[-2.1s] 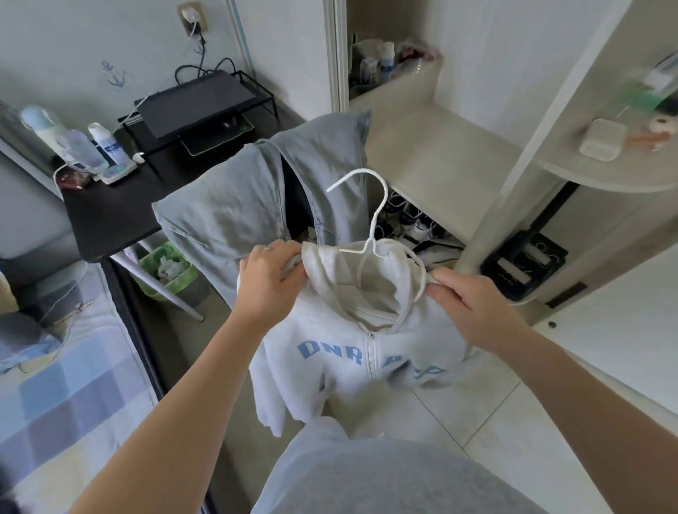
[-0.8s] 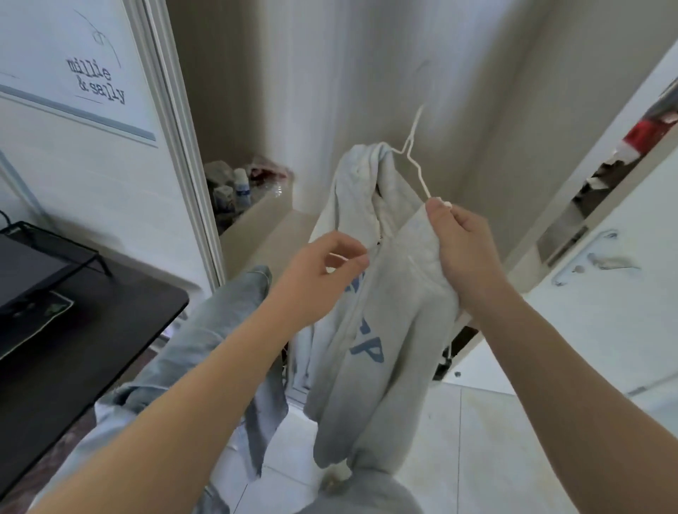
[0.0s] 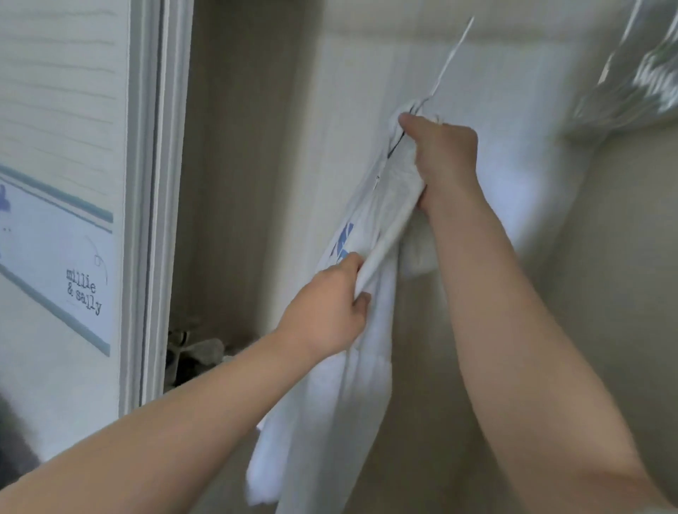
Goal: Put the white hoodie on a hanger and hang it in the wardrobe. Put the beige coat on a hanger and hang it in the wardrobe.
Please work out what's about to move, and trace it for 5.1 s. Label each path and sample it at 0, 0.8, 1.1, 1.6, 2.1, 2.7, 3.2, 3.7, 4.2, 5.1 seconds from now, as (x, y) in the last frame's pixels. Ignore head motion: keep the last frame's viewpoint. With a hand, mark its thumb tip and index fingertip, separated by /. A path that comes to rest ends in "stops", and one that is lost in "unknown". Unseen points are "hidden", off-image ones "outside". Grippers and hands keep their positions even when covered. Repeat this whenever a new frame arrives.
white hoodie with blue letters: (355, 307) (378, 178) (381, 171) (379, 174) (382, 173) (328, 172) (241, 155) (203, 157) (251, 159) hidden
white wire hanger: (426, 101) outside outside (446, 15) outside (345, 5) (256, 19) (229, 24) (246, 3) hidden
left hand: (366, 291)/(362, 279) (347, 141)/(345, 146) (343, 127)/(338, 133) (359, 121)/(357, 123) (350, 134)/(344, 134) (291, 148)/(294, 141) (216, 134)/(225, 128) (193, 121)/(193, 120) (198, 90)/(200, 56) unknown
right hand: (395, 123)/(404, 136) (417, 17)/(433, 30) (416, 2)/(432, 12) (418, 27)/(426, 34) (413, 48)/(418, 63) (342, 52)/(351, 65) (248, 53)/(255, 68) (216, 51)/(220, 53) (249, 25)/outside unknown

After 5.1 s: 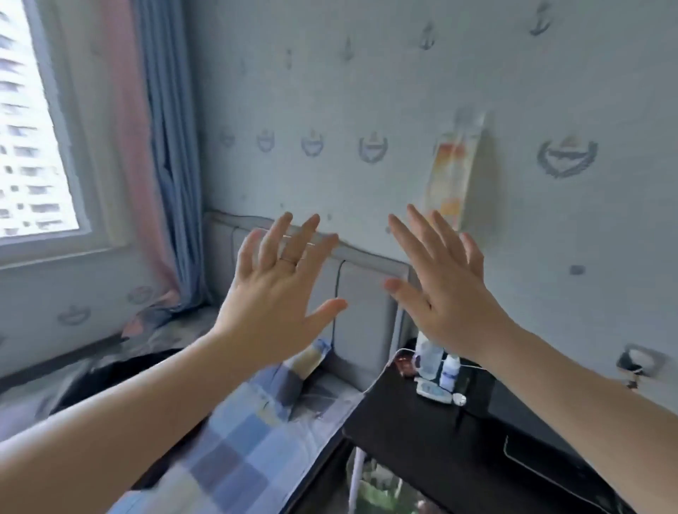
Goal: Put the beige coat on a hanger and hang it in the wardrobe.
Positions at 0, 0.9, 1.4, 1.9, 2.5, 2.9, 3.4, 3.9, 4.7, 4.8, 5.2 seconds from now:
beige zip coat: hidden outside outside outside outside outside outside (97, 415) (91, 430) (84, 434) (73, 449)
left hand: (346, 297)/(331, 231) (130, 436)/(103, 428) outside outside outside outside outside (64, 374)/(73, 378) (29, 385)/(37, 386) (34, 378)/(41, 378) (53, 376)/(55, 378)
right hand: (387, 275)/(390, 216) (166, 386)/(165, 370) (6, 493)/outside outside outside outside outside (92, 333)/(82, 347) (131, 348)/(123, 351) (120, 356)/(125, 351) (84, 382)/(81, 387)

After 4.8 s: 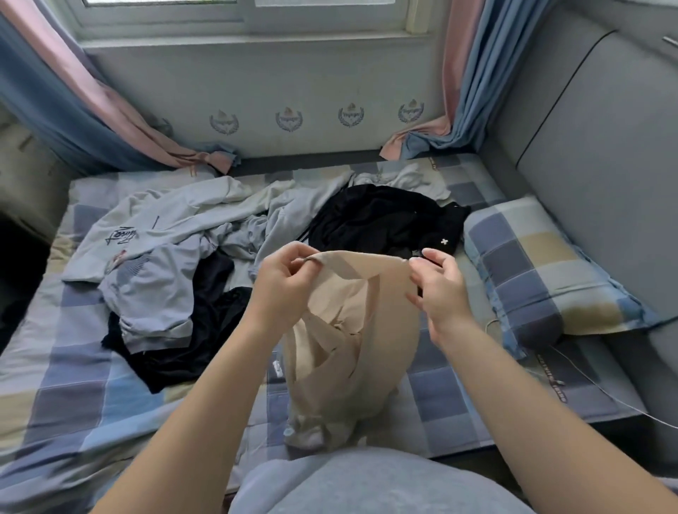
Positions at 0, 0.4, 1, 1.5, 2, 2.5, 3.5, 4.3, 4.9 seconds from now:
beige zip coat: (347, 344) (335, 361) (358, 349) (368, 359) (333, 354) (337, 367) (348, 358) (353, 361) (368, 351)
left hand: (317, 257)/(325, 266) (337, 270)/(339, 279) (335, 291)/(323, 267) (359, 318)/(362, 334) (310, 244)/(320, 261) (374, 318)/(349, 298) (343, 297)/(314, 270) (325, 287)/(334, 293) (337, 351)/(333, 350)
right hand: (411, 260)/(416, 252) (364, 285)/(361, 297) (399, 297)/(407, 309) (397, 259)/(388, 255) (359, 339)/(359, 345) (377, 275)/(374, 291) (379, 302)/(387, 319) (369, 355)/(381, 328) (418, 270)/(412, 284)

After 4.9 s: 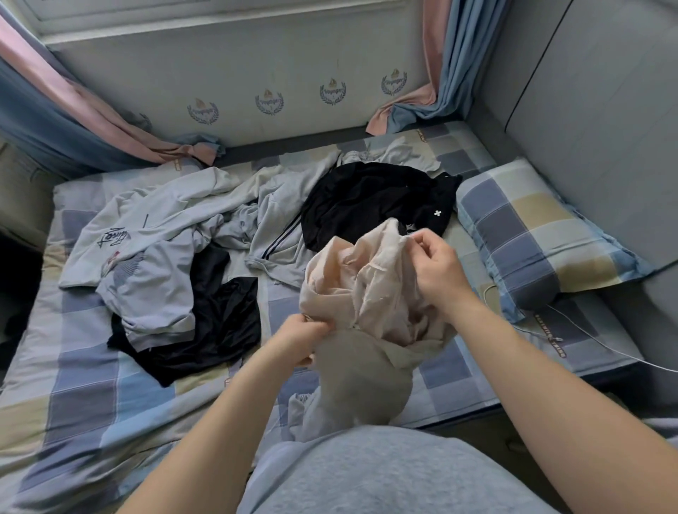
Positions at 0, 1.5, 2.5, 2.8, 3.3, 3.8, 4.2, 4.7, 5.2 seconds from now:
beige zip coat: (366, 323) (356, 333) (359, 347) (360, 350) (358, 373) (316, 400) (277, 508) outside hidden
left hand: (335, 326)/(331, 326) (289, 320)/(290, 310) (284, 339)/(297, 320) (274, 352)/(282, 338) (309, 370)/(303, 373) (265, 363)/(283, 361) (255, 509)/(264, 513) outside unknown
right hand: (406, 238)/(401, 253) (419, 297)/(416, 290) (425, 315)/(430, 312) (438, 327)/(434, 315) (401, 374)/(404, 365) (388, 436)/(374, 418) outside outside unknown

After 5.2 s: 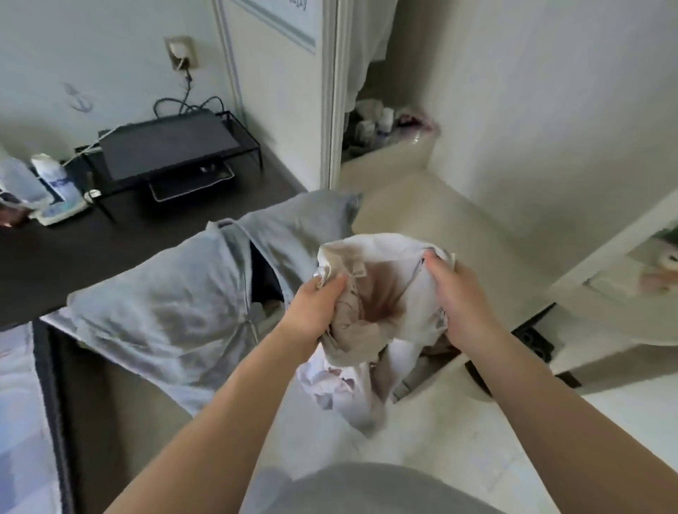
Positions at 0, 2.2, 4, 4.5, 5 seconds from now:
beige zip coat: (376, 313) outside outside hidden hidden
left hand: (342, 277)/(351, 282) outside unknown

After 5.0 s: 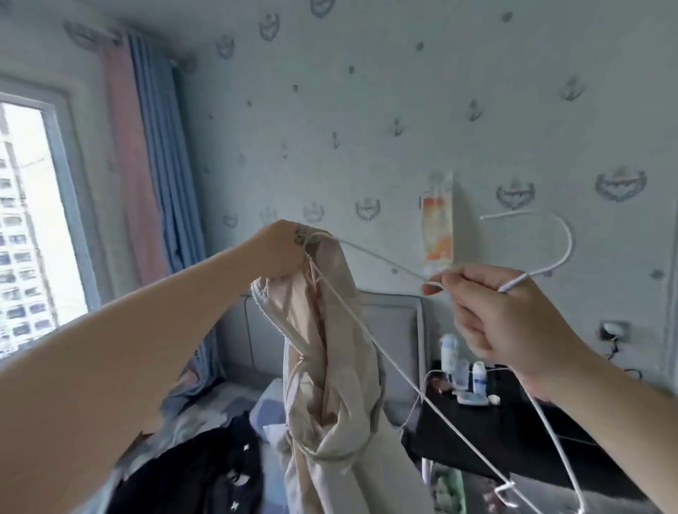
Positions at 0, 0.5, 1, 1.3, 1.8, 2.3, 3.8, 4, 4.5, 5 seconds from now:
beige zip coat: (334, 392) outside outside outside outside outside outside outside outside outside
white wire hanger: (456, 323) outside outside outside outside outside outside outside outside outside
left hand: (295, 246)/(312, 250) (181, 391)/(186, 389) outside outside outside outside outside outside outside outside
right hand: (446, 276)/(426, 297) (239, 466)/(219, 503) outside outside outside outside outside outside outside outside

